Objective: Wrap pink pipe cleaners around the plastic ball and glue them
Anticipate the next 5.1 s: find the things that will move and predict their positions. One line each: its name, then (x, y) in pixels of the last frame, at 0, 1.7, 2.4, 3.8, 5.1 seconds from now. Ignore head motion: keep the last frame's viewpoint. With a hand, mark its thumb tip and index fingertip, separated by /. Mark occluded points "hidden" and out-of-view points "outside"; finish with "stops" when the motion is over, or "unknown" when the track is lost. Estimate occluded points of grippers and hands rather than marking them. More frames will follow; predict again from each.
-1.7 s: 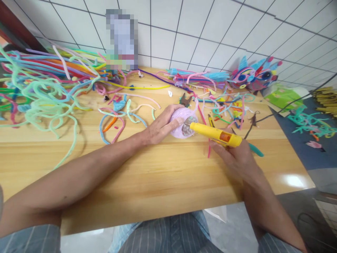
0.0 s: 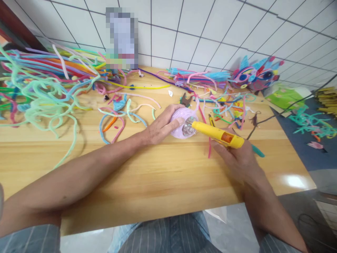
yellow hot glue gun: (223, 136) (284, 129) (286, 132) stops
left hand: (184, 120)/(185, 109) (181, 120)/(183, 109) (184, 121)/(185, 109) (184, 122)/(185, 110) (183, 129)/(188, 119)
right hand: (211, 141)/(210, 140) (272, 131)/(272, 134) (192, 130)/(183, 120) (182, 135)/(184, 120) (183, 132)/(188, 120)

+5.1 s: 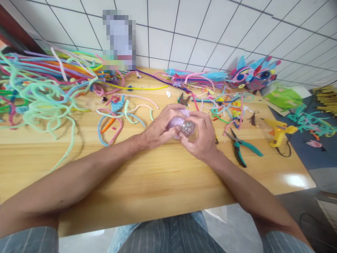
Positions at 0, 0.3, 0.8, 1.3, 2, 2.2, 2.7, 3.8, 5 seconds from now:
left hand: (180, 129)/(185, 119) (179, 128)/(185, 119) (179, 131)/(185, 119) (179, 130)/(186, 121) (179, 131)/(185, 121) (179, 129)/(183, 121) (175, 126)/(180, 121) (174, 127)/(181, 122) (173, 103)/(170, 114)

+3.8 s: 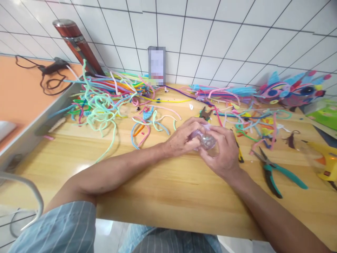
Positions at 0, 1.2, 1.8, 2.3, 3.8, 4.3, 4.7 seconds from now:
left hand: (196, 139)/(204, 135) (199, 117)/(194, 126) (195, 114)/(196, 118) (208, 134)/(207, 124) (203, 133)/(207, 125) (207, 135)/(205, 125) (205, 134)/(203, 124)
right hand: (199, 144)/(205, 132) (198, 146)/(207, 134) (199, 145)/(207, 132) (198, 146)/(206, 134) (200, 146)/(207, 134) (199, 147)/(212, 130) (199, 146)/(209, 131)

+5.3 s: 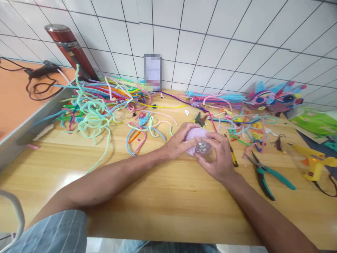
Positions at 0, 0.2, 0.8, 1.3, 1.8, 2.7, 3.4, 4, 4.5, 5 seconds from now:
left hand: (202, 139)/(201, 128) (202, 139)/(200, 128) (199, 139)/(198, 128) (199, 138)/(198, 128) (198, 140)/(198, 127) (200, 140)/(198, 128) (200, 138)/(197, 125) (199, 138)/(196, 126) (203, 138)/(194, 128) (205, 143)/(196, 130)
right hand: (196, 151)/(203, 138) (196, 151)/(204, 138) (196, 152)/(207, 137) (196, 152)/(205, 137) (196, 152)/(206, 137) (196, 152)/(207, 135) (198, 151)/(208, 135) (198, 152)/(205, 137) (198, 152)/(206, 135) (211, 143)/(209, 142)

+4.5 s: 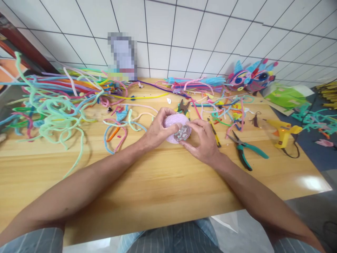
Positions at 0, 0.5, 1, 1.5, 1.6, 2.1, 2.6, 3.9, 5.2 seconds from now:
left hand: (183, 125)/(175, 116) (185, 130)/(176, 118) (183, 129)/(178, 116) (184, 132)/(179, 118) (185, 132)/(178, 119) (185, 131)/(176, 119) (187, 131)/(177, 119) (188, 130)/(181, 119) (188, 133)/(182, 119)
right hand: (181, 140)/(186, 121) (192, 129)/(190, 127) (193, 129)/(191, 129) (194, 129)/(192, 132) (194, 130)/(192, 133) (193, 130)/(193, 132) (191, 130)/(194, 132) (188, 129)/(191, 125) (187, 134)/(190, 121)

